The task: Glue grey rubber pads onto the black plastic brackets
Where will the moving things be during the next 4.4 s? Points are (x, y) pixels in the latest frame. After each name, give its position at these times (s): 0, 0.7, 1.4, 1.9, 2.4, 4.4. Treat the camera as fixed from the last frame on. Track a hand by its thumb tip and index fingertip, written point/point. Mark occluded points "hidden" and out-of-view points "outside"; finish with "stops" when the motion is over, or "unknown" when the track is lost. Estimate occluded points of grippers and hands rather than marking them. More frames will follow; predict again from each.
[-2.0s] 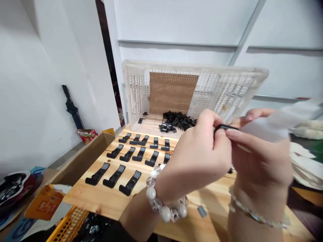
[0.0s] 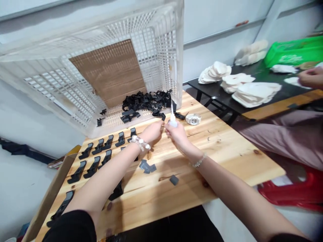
white glue bottle: (173, 122) (164, 130) (153, 146) (156, 144) stops
bunch of padded black brackets: (92, 168) (100, 162) (135, 151) (134, 151) (120, 161) outside
black plastic bracket: (134, 152) (134, 152) (139, 150) (137, 149) (128, 155) (128, 155)
left hand: (161, 130)/(166, 127) (96, 159)/(88, 153) (146, 156)/(139, 140) (139, 157)/(143, 147) (116, 151)/(119, 148) outside
right hand: (162, 124)/(168, 125) (157, 136)/(161, 135) (146, 153)/(143, 145) (148, 149)/(147, 144) (148, 148)/(149, 144) (148, 151)/(149, 147)

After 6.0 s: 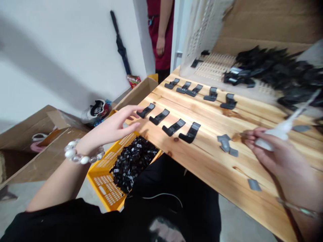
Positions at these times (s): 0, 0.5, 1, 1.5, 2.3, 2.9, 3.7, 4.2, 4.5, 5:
black plastic bracket: (146, 111) (146, 111) (146, 111) (146, 111) (146, 111) (130, 124) hidden hidden hidden hidden
black plastic bracket: (159, 117) (159, 117) (159, 117) (159, 117) (159, 117) (159, 117) (159, 117) (158, 116) (121, 141) hidden
bunch of padded black brackets: (195, 90) (193, 90) (222, 96) (220, 95) (176, 95) (148, 102) hidden hidden hidden hidden
left hand: (139, 125)/(143, 110) (193, 88)/(185, 77) (240, 109)/(229, 91) (236, 102)/(231, 94) (176, 100)/(180, 91) (149, 105)/(152, 101) (115, 142)/(119, 136) (164, 133)/(165, 120) (122, 147)/(125, 139) (178, 140)/(182, 131)
right hand: (251, 133)/(256, 133) (258, 132)/(259, 130) (258, 133)/(255, 131) (254, 134)/(254, 131) (256, 134)/(257, 133) (251, 135)/(254, 133) stops

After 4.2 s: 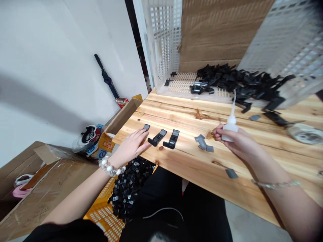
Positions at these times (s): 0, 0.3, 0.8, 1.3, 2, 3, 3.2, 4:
white glue bottle: (230, 130) (229, 129) (229, 129) (227, 130) (229, 130) (227, 128) (227, 126) (225, 124)
black plastic bracket: (172, 140) (172, 140) (172, 140) (172, 140) (155, 100) (153, 98) stops
black plastic bracket: (144, 130) (113, 161) hidden hidden hidden hidden hidden hidden
black plastic bracket: (157, 138) (157, 138) (161, 135) (122, 152) hidden hidden hidden hidden
heap of black brackets: (212, 79) (212, 79) (212, 79) (212, 79) (212, 79) (215, 78) (216, 89) (217, 77)
left hand: (149, 144)/(149, 133) (114, 166)/(117, 158) (162, 148)/(165, 139) (129, 153)/(125, 155) (155, 106)/(157, 105) (219, 87)/(210, 80) (222, 96)/(221, 90) (213, 71)/(209, 66)

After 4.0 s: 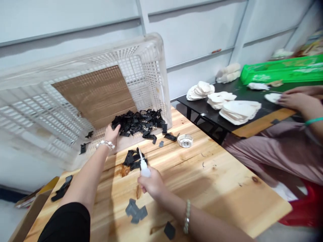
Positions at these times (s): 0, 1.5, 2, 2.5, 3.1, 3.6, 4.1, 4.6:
white glue bottle: (145, 171) (146, 170) (149, 171) (148, 169) (145, 169) (150, 164) (140, 182) (143, 181)
heap of black brackets: (126, 125) (130, 150) (130, 150) (130, 150) (135, 149) (136, 160) stops
left hand: (119, 123)/(116, 121) (107, 142)/(107, 136) (96, 128)/(92, 127) (115, 127)/(113, 125) (135, 136)/(135, 133) (132, 166)/(137, 156) (130, 202)/(133, 204) (124, 198)/(129, 192)
right hand: (139, 181)/(140, 176) (140, 178)/(142, 175) (140, 177)/(143, 175) (141, 177)/(143, 174) (140, 177)/(142, 174) (141, 172)/(146, 167) (132, 197)/(137, 190) (133, 192)/(137, 187)

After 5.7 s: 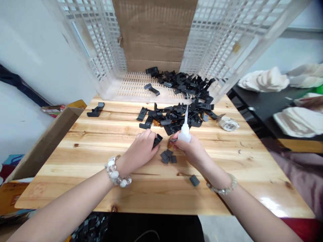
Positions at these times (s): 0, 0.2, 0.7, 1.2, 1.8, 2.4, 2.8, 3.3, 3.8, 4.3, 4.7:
white glue bottle: (185, 135) (184, 136) (187, 137) (185, 140) (182, 143) (186, 140) (181, 143) (184, 137) (195, 123) (202, 121) (209, 123)
black plastic bracket: (157, 141) (156, 141) (161, 141) (161, 145) (155, 142) (162, 146) (165, 145) (163, 145) (161, 143) (159, 144) (162, 147)
grey rubber pad: (173, 140) (172, 143) (171, 142) (170, 146) (169, 146) (169, 145) (166, 149) (163, 148) (161, 146) (159, 147) (162, 149)
left hand: (159, 144)/(158, 140) (159, 144)/(153, 141) (164, 142)/(160, 139) (165, 143)/(167, 140) (164, 149)/(165, 147) (173, 158)/(171, 145) (171, 157)/(171, 145) (167, 144)/(168, 146) (167, 142)/(164, 145) (166, 141)/(162, 145) (167, 146)/(165, 149)
right hand: (173, 143)/(174, 139) (171, 144)/(172, 140) (172, 143)/(175, 140) (170, 147)/(172, 144) (168, 150)/(170, 148) (171, 145)/(173, 144) (166, 150)/(170, 147) (171, 140)/(176, 135) (199, 121)/(192, 118) (203, 118)/(205, 123) (205, 117)/(213, 128)

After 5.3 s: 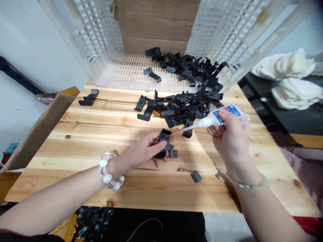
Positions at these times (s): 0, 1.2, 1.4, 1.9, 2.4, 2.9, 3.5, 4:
white glue bottle: (224, 116) (223, 116) (223, 116) (225, 117) (225, 116) (225, 117) (228, 117) (232, 118)
right hand: (217, 110)/(227, 122) (214, 112)/(225, 118) (214, 112)/(225, 119) (214, 112)/(226, 119) (216, 113)/(226, 118) (214, 114)/(226, 119) (215, 111)/(229, 120) (221, 116)/(234, 121)

